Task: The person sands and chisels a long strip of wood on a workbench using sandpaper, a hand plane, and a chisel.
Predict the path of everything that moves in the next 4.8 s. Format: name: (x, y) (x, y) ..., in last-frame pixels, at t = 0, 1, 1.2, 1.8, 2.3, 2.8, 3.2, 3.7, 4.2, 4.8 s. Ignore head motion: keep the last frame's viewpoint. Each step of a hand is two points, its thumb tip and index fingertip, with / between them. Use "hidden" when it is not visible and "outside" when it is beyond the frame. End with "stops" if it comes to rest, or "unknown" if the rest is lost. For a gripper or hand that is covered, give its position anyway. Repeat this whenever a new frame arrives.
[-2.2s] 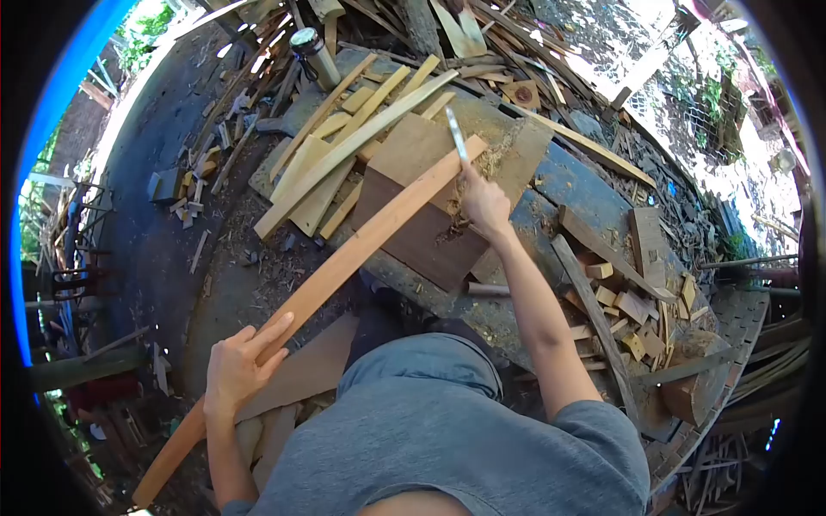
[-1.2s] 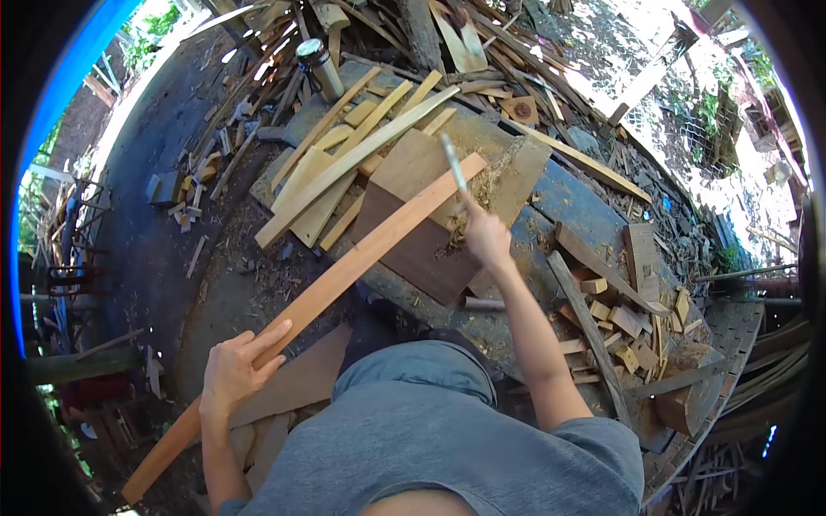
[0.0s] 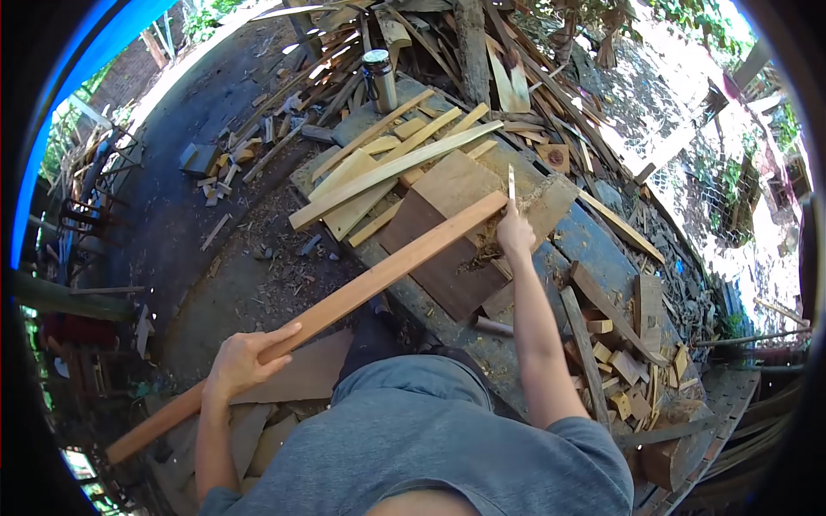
long reddish wood strip: (342, 303) (266, 257) (271, 214) (591, 176) (502, 154) (514, 150) (542, 162) (546, 159) (542, 170) (574, 166)
metal file with pale handle: (512, 193) (532, 290) stops
left hand: (289, 362)/(297, 325) (214, 267)/(220, 236) (215, 247)/(200, 185) unknown
right hand: (510, 213)/(511, 201) (445, 256)/(444, 209) (453, 270)/(458, 252) (502, 319)/(512, 330) (480, 316)/(495, 319) (485, 287)/(499, 294) (502, 285)/(514, 296) (497, 292)/(512, 301) (498, 288)/(514, 295) (524, 255)/(536, 264)

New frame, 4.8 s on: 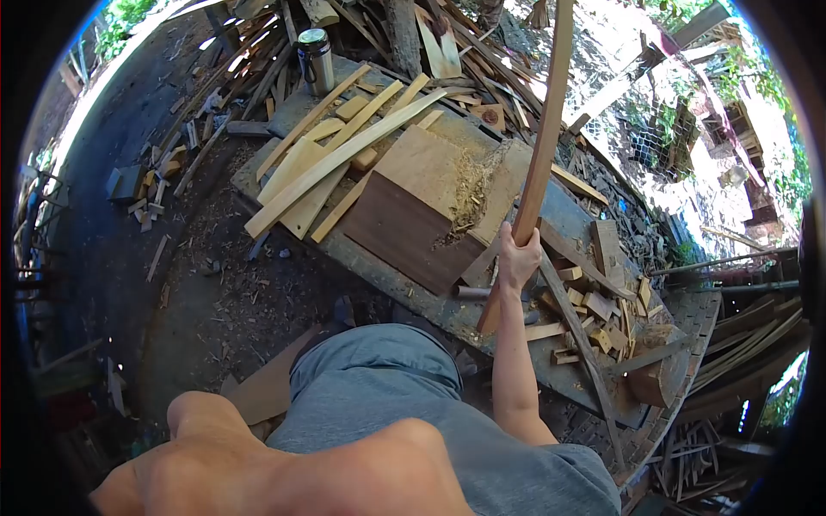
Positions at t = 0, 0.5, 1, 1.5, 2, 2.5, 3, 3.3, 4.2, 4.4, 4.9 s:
long reddish wood strip: (547, 135) (517, 139) (429, 172) (422, 185) (414, 186) (411, 184) (416, 185) (419, 186) (415, 194) (418, 186) (412, 194)
small gray sandpaper block: (530, 317) (530, 317) (530, 317) (530, 317) (530, 317) (530, 317) (530, 317) (530, 317) (530, 317) (530, 317) (523, 297)
right hand: (508, 223)/(519, 230) (472, 192)/(480, 206) (393, 199)/(399, 212) (372, 232)/(384, 235) (354, 227)/(367, 231) (411, 262)/(406, 267) (479, 302)/(481, 302) (479, 301)/(482, 302) (527, 321)/(527, 311) (529, 321)/(529, 311) (525, 298)/(531, 296)

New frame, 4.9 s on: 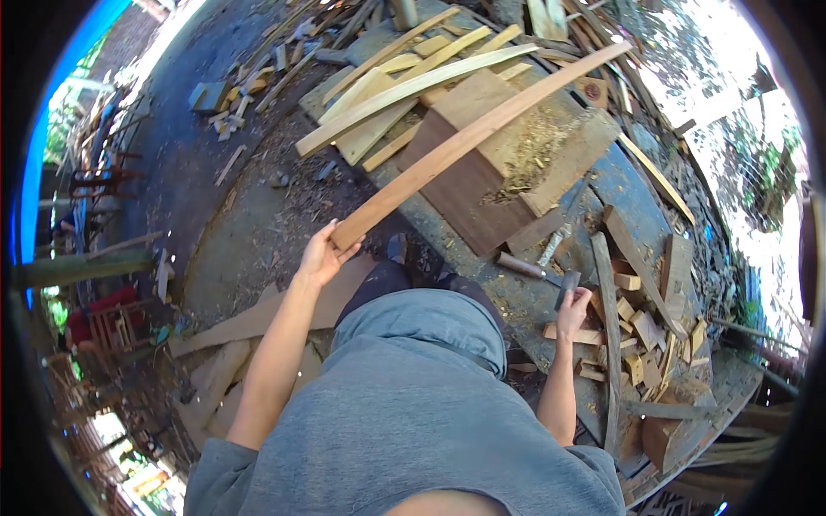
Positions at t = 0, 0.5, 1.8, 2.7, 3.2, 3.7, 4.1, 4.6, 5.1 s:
long reddish wood strip: (467, 138) (453, 153) (421, 144) (420, 137) (416, 143) (440, 139) (404, 163) (393, 169) (385, 160)
small gray sandpaper block: (568, 288) (482, 189) (370, 167) (309, 221) (329, 207) (411, 161) (409, 158) (422, 153) (388, 153)
left hand: (332, 219)/(346, 222) (353, 209)/(384, 225) (327, 184)/(355, 212) (295, 180)/(350, 207) (295, 183)/(353, 209) (368, 216)/(373, 219) (326, 232)/(346, 217) (320, 235)/(337, 220) (299, 230)/(316, 216)
right hand: (570, 290)/(577, 290) (492, 198)/(490, 184) (375, 183)/(381, 164) (312, 240)/(311, 215) (341, 225)/(337, 198) (413, 171)/(426, 154) (416, 173)/(427, 156) (417, 173)/(428, 153) (388, 168)/(398, 148)

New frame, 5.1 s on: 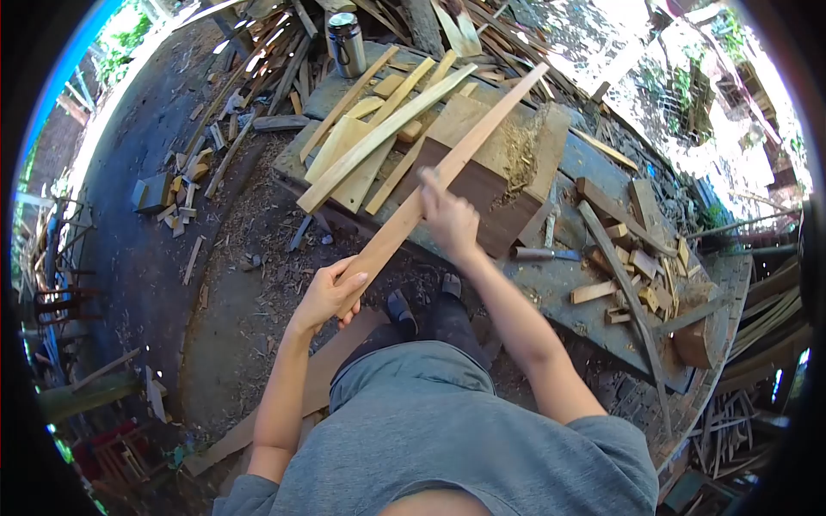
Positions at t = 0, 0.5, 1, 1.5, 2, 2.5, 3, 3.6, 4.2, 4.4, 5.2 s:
long reddish wood strip: (432, 184) (422, 192) (431, 179) (434, 179) (427, 181) (424, 187) (454, 168) (470, 158) (462, 165) (463, 166) (411, 202)
small gray sandpaper block: (427, 179) (401, 215) (457, 163) (380, 229) (405, 197) (443, 160) (468, 145) (477, 138) (442, 180) (480, 130) (448, 143)
left hand: (365, 274)/(369, 259) (354, 269)/(362, 258) (373, 268)/(354, 244) (370, 283)/(354, 246) (360, 290)/(343, 249) (360, 292)/(346, 249) (395, 263)/(415, 213) (410, 270)/(426, 213) (391, 288)/(410, 230) (389, 292)/(410, 232) (378, 253)/(401, 201)
right hand: (424, 195)/(426, 176) (400, 234)/(395, 210) (453, 171)/(458, 154) (388, 253)/(380, 232) (409, 217)/(404, 193) (441, 170)/(440, 153) (466, 151)/(467, 136) (476, 146)/(474, 133) (448, 196)/(440, 172) (480, 139)/(478, 127) (443, 152)/(442, 134)

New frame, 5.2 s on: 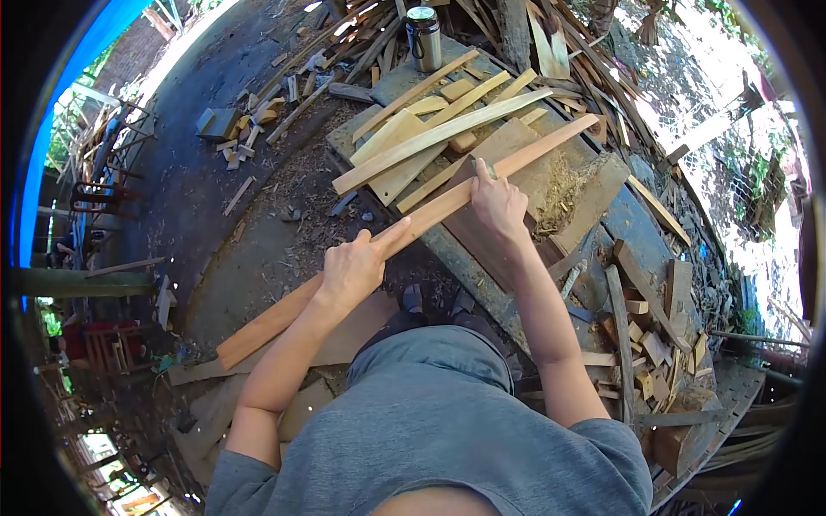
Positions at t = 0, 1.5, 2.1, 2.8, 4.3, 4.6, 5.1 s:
long reddish wood strip: (419, 221) (406, 226) (416, 224) (408, 226) (382, 244) (381, 244) (389, 245)
small gray sandpaper block: (483, 169) (420, 215) (486, 180) (497, 174) (414, 219) (476, 181) (515, 168)
left hand: (375, 257)/(408, 218) (367, 263)/(359, 213) (369, 267)/(370, 213) (367, 257)/(398, 223) (337, 279)/(373, 242) (339, 280)/(373, 242) (339, 286)/(371, 249)
right hand: (473, 177)/(480, 158) (424, 237)/(419, 206) (480, 193)/(485, 174) (490, 187)/(496, 166) (416, 240)/(407, 214) (471, 197)/(476, 176) (506, 178)/(509, 162)

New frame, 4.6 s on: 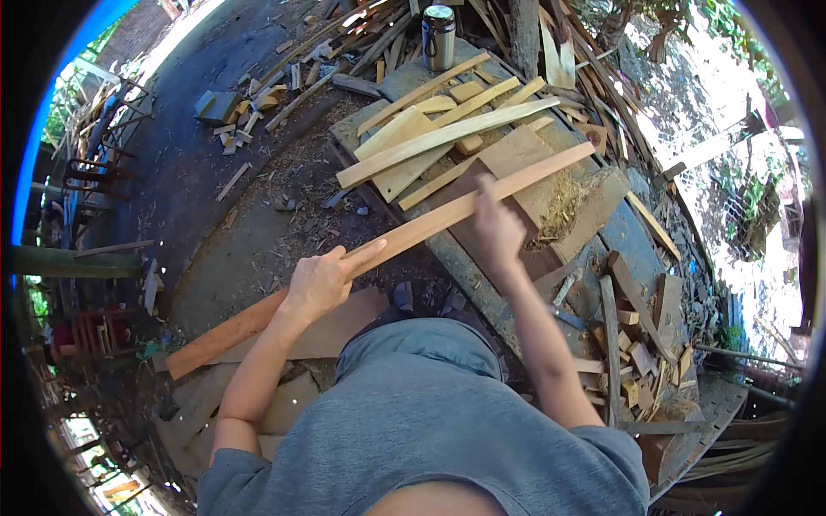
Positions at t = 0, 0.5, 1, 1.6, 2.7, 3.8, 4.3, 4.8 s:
long reddish wood strip: (390, 243) (398, 244) (373, 257) (373, 260) (385, 246) (378, 252) stops
small gray sandpaper block: (485, 186) (523, 175) (466, 201) (468, 200) (523, 169) (518, 183) (547, 173) (552, 175)
right hand: (480, 200)/(485, 181) (514, 185)/(517, 169) (462, 214)/(473, 191) (465, 213)/(466, 194) (521, 174)/(524, 161) (518, 191)/(518, 177) (547, 174)/(548, 165) (550, 179)/(554, 169)

